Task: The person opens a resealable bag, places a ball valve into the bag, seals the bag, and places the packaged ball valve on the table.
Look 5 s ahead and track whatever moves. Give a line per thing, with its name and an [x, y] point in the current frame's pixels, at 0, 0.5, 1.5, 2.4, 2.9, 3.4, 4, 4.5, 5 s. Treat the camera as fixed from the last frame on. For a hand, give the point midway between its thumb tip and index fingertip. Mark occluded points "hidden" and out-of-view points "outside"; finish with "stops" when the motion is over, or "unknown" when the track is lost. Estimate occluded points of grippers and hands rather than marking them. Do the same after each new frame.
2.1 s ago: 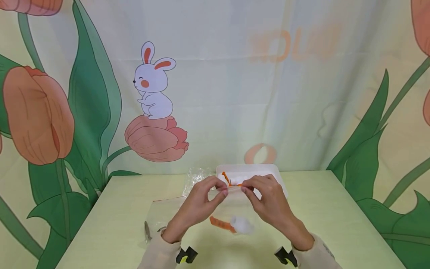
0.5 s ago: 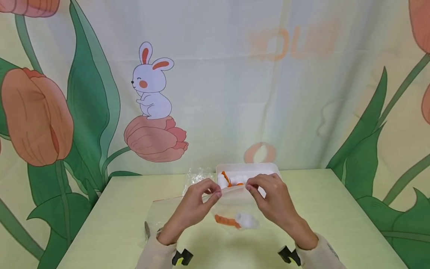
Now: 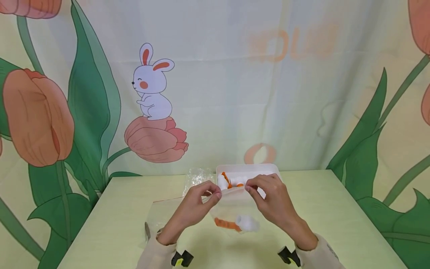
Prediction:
left hand: [216, 189] [214, 188] [213, 189] [213, 190] [212, 190] [209, 190] [206, 191] [205, 191] [202, 191]

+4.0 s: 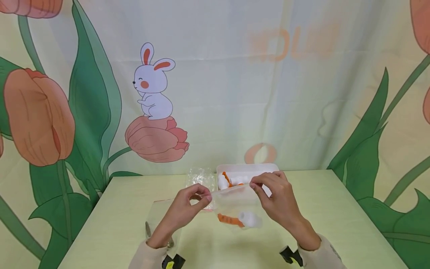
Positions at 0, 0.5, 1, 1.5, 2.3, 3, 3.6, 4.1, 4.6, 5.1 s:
clear zip bag containing a white and orange ball valve: [236, 211] [236, 213] [233, 213] [224, 218] [209, 231] [201, 248] [205, 238] [206, 233] stops
left hand: [207, 191] [205, 191] [203, 191] [196, 194] [183, 205] [177, 216] [182, 203] [184, 200] [186, 199] [190, 191]
right hand: [241, 180] [243, 180] [243, 181] [240, 188] [228, 203] [222, 215] [221, 199] [222, 196] stops

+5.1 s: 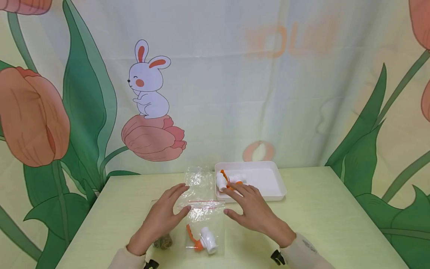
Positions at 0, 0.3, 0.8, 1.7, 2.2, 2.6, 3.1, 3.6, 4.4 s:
clear zip bag with red seal line: [200, 185] [200, 185] [200, 185] [200, 185] [203, 182] [203, 184] [202, 185] [203, 183] [198, 164]
left hand: [188, 190] [193, 185] [199, 178] [206, 180] [205, 187] [202, 189] [199, 183] [197, 171] [195, 156]
right hand: [218, 193] [220, 194] [228, 198] [232, 209] [234, 210] [234, 209] [235, 208] [234, 202] [227, 186]

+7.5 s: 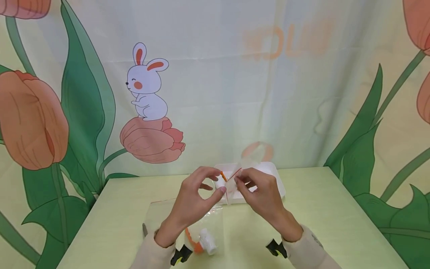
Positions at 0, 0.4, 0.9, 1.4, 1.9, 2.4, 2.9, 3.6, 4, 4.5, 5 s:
clear zip bag with red seal line: [241, 166] [232, 181] [226, 185] [225, 183] [223, 182] [221, 181] [215, 187] [208, 187] [205, 187] [202, 188] [201, 189]
left hand: [217, 176] [222, 179] [214, 181] [203, 186] [197, 186] [195, 188] [196, 190] [189, 190] [185, 190] stops
right hand: [229, 175] [228, 178] [228, 180] [231, 180] [233, 179] [234, 180] [226, 184] [233, 175] [232, 173] [226, 173] [223, 174]

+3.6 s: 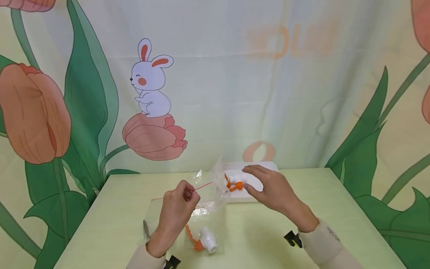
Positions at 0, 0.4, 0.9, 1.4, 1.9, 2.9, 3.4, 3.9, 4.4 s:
white ball valve with orange handle: [238, 180] [238, 180] [238, 180] [238, 180] [238, 180] [230, 187] [229, 191] [235, 187] [239, 184]
right hand: [236, 174] [235, 172] [228, 171] [224, 173] [223, 178] [225, 186] [225, 187] [231, 182] [235, 180]

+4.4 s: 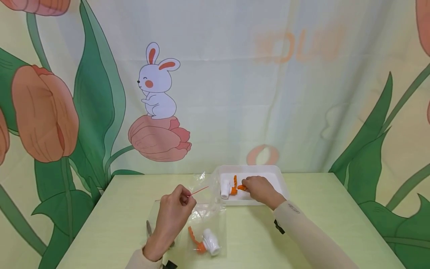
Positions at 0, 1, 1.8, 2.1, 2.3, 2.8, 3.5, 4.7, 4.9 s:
clear zip bag with red seal line: [207, 192] [211, 191] [216, 187] [220, 186] [222, 185] [228, 186] [232, 187] [238, 192] [239, 193]
white ball valve with orange handle: [243, 186] [248, 170] [255, 168] [257, 169] [257, 170] [250, 178] [241, 186] [244, 183] [243, 183]
left hand: [188, 191] [193, 189] [199, 184] [202, 183] [204, 182] [211, 180] [218, 181] [227, 188] [228, 189]
right hand: [238, 183] [241, 176] [245, 175] [248, 177] [249, 180] [247, 189] [239, 197] [236, 187] [237, 188]

